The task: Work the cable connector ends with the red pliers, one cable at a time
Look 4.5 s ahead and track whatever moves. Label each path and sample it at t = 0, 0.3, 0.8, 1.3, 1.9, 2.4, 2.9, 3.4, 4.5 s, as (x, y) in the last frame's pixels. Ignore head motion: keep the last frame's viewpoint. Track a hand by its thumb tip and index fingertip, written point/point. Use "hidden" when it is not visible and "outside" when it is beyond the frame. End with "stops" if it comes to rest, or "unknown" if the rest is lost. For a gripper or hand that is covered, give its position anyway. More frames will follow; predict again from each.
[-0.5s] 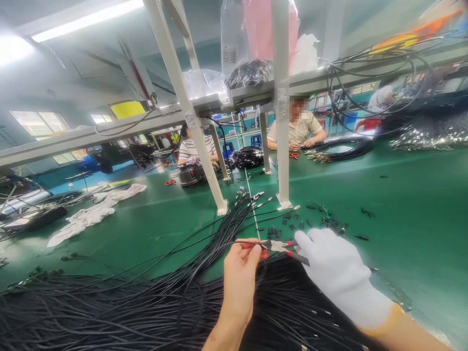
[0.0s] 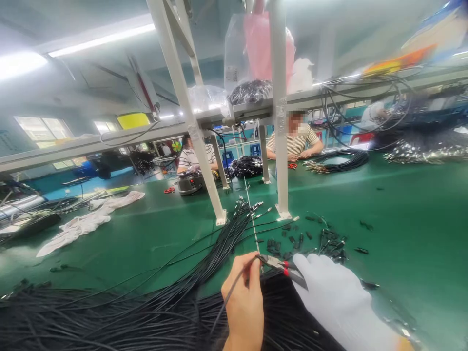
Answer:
black cable with metal connector: (250, 261) (247, 255) (251, 257) (256, 263) (257, 262) (257, 264) (259, 269) (260, 269) (247, 264)
left hand: (257, 260)/(260, 258) (256, 252)/(256, 254) (257, 257)/(256, 256) (262, 263)/(266, 261) (262, 265)/(266, 263) (263, 265)/(266, 264) (269, 273)/(267, 274) (270, 274)/(266, 276) (255, 265)/(249, 269)
right hand: (294, 270)/(302, 269) (291, 270)/(296, 263) (299, 259)/(297, 241) (298, 261)/(293, 241) (298, 262)/(293, 241) (296, 263)/(292, 241) (299, 263)/(293, 246) (299, 266)/(295, 250) (300, 271)/(306, 270)

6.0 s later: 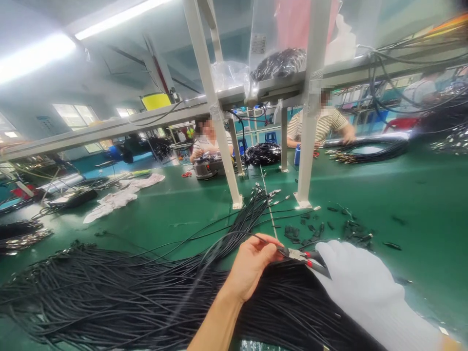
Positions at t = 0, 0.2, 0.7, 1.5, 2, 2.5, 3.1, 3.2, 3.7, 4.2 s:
black cable with metal connector: (272, 246) (272, 244) (270, 245) (272, 248) (270, 253) (271, 253) (271, 253) (271, 253) (259, 237) (266, 244)
left hand: (282, 244)/(278, 244) (280, 241)/(275, 244) (279, 239)/(274, 244) (282, 251)/(280, 247) (268, 248)/(280, 250) (269, 246)/(281, 252) (268, 246)/(277, 240) (267, 246)/(277, 240) (264, 231)/(264, 235) (270, 236)/(271, 249)
right hand: (309, 259)/(323, 260) (309, 258)/(317, 246) (307, 256)/(320, 250) (315, 255)/(324, 254) (307, 260)/(314, 254) (317, 258)/(318, 256) (308, 255)/(320, 265) (309, 256)/(320, 265) (307, 255)/(316, 257) (311, 252)/(311, 234)

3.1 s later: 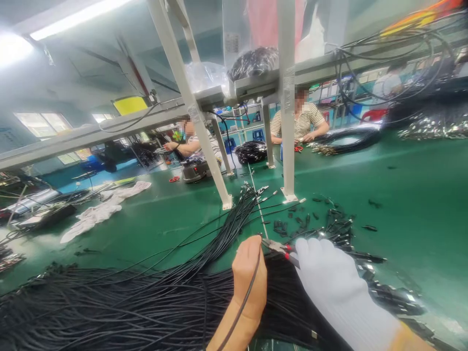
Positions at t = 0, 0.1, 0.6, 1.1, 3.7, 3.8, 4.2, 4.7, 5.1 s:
red-handled pliers: (285, 251) (286, 250) (289, 249) (289, 250) hidden (291, 260) (339, 208) (299, 237) (296, 242)
black cable with metal connector: (260, 251) (259, 251) (246, 237) (253, 243) (268, 248) (268, 249) (274, 250) (266, 239) (265, 239)
left hand: (256, 244)/(265, 237) (255, 244)/(265, 237) (250, 231)/(252, 234) (256, 234)/(259, 247) (272, 247)/(271, 274) (273, 250)/(274, 278) (277, 249)/(282, 277) (269, 245)/(278, 254) (269, 241)/(277, 249)
right hand: (295, 248)/(306, 257) (296, 249)/(306, 256) (294, 249)/(303, 249) (296, 245)/(295, 228) unknown

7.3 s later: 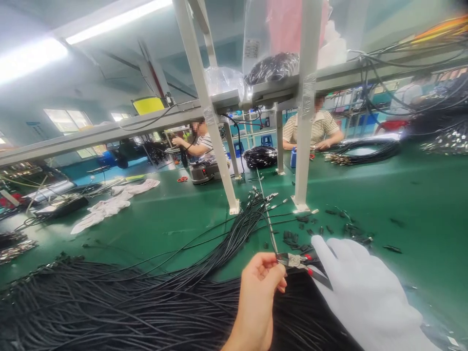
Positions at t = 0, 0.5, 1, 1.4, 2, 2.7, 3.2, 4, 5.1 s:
red-handled pliers: (306, 264) (306, 264) (306, 266) (307, 268) (308, 272) (309, 270) (306, 273) (318, 262) (316, 267)
left hand: (287, 266)/(283, 262) (289, 261)/(283, 260) (293, 260)/(284, 265) (294, 262)/(285, 267) (298, 266)/(285, 271) (299, 267)/(289, 275) (298, 266)/(287, 271) (298, 263)/(292, 264) (298, 270)/(291, 272)
right hand: (315, 261)/(317, 239) (313, 261)/(317, 238) (312, 261)/(316, 242) (314, 263)/(317, 248) (334, 261)/(325, 251) (333, 259)/(322, 243) (319, 274)/(322, 275) (325, 256)/(324, 233) (320, 260)/(334, 269)

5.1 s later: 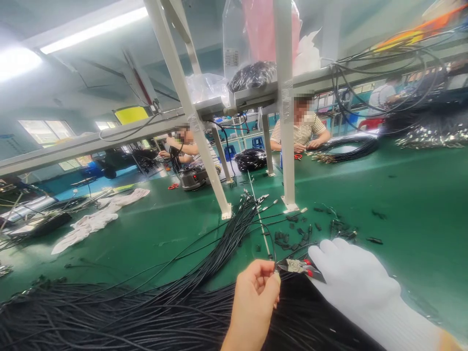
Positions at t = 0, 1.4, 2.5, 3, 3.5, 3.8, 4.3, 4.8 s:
red-handled pliers: (305, 267) (321, 252) stops
black cable with metal connector: (275, 262) (282, 271) (287, 283) (289, 298) (289, 288) (286, 289) (284, 287) (284, 275)
left hand: (286, 272)/(281, 275) (292, 274)/(289, 277) (291, 289)/(286, 288) (293, 301)/(288, 298) (294, 299)/(286, 295) (292, 302)/(287, 296) (284, 262)/(286, 288) (296, 276)/(285, 290)
right hand: (308, 259)/(321, 267) (304, 284)/(307, 300) (289, 308)/(294, 321) (287, 329)/(284, 325) (299, 311)/(319, 333) (305, 312)/(319, 330) (302, 303)/(318, 323) (296, 294)/(308, 312)

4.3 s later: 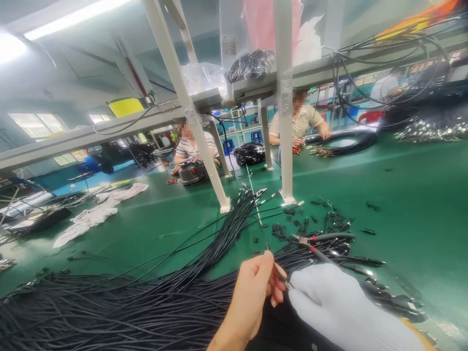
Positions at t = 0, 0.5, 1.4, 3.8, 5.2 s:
black cable with metal connector: (280, 275) (280, 264) (282, 264) (291, 270) (284, 262)
left hand: (279, 252)/(282, 276) (291, 264)/(280, 277) (286, 266)/(280, 281) (297, 277)/(302, 260) (278, 263)/(289, 265)
right hand: (296, 289)/(311, 306) (291, 281)/(302, 297) (285, 281)/(298, 290) unknown

